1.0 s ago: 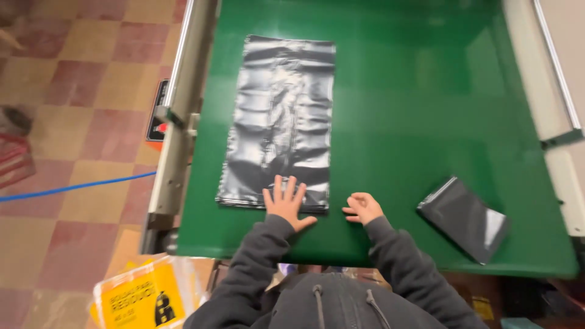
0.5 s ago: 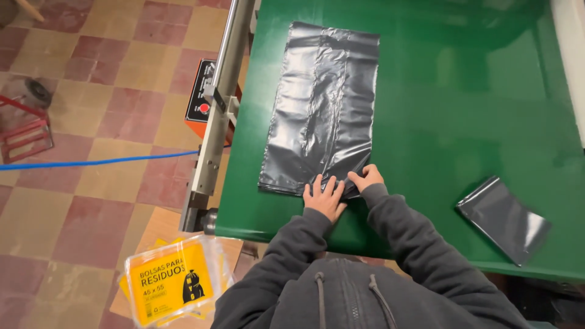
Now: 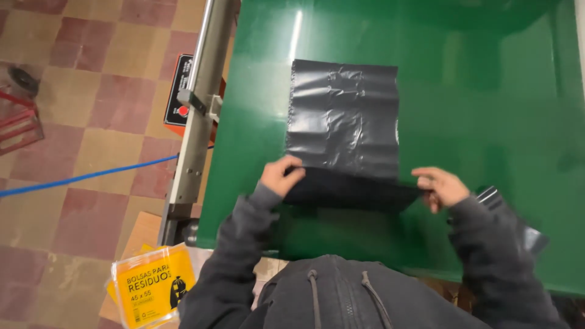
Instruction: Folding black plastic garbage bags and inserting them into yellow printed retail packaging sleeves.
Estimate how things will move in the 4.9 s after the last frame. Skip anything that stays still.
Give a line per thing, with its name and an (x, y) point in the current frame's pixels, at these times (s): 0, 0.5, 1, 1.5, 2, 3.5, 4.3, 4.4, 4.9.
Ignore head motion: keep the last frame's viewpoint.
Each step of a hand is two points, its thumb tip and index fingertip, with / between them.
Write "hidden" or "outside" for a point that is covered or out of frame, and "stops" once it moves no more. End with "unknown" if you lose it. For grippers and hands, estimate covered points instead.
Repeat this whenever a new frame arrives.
black plastic garbage bags: (344, 151) (342, 130) (341, 152) (340, 161) (343, 166) (340, 209) (381, 237) (392, 244) (354, 235)
yellow printed packaging sleeve: (155, 288) (155, 288) (155, 288) (155, 288) (155, 288) (146, 289) (272, 189) (307, 175) (302, 168)
left hand: (302, 171)/(299, 164) (290, 132)/(287, 131) (284, 135)/(281, 136) (335, 149)/(335, 130) (306, 200)/(304, 186) (189, 281)/(177, 281) (305, 207)/(303, 205) (328, 205)/(324, 199) (340, 201)/(334, 192)
right hand: (418, 179)/(414, 171) (372, 88)/(380, 68) (383, 154)/(379, 143) (322, 148)/(332, 124) (342, 194)/(349, 166) (348, 199)/(349, 195) (401, 228)/(393, 213) (413, 235)/(405, 218) (373, 234)/(371, 222)

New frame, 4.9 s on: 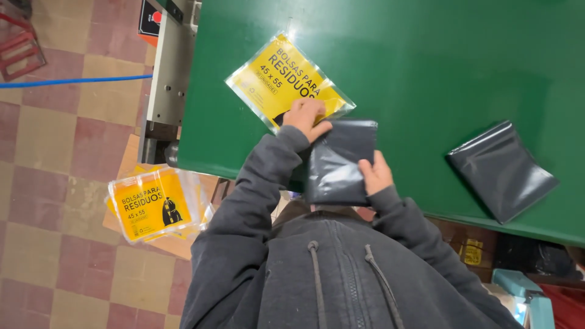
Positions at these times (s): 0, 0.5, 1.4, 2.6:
black plastic garbage bags: (341, 163) (325, 166) (303, 130) (299, 141)
folded black garbage bags: (503, 171) (503, 171) hidden (491, 184)
yellow printed packaging sleeve: (288, 86) (295, 90) (282, 118) (295, 138)
left hand: (328, 125)/(322, 115) (298, 141)/(291, 136) (246, 160)/(237, 161) (143, 197)/(148, 195)
right hand: (360, 163)/(361, 151) (345, 130)/(349, 128) (346, 107)/(353, 125) (506, 178)/(519, 174)

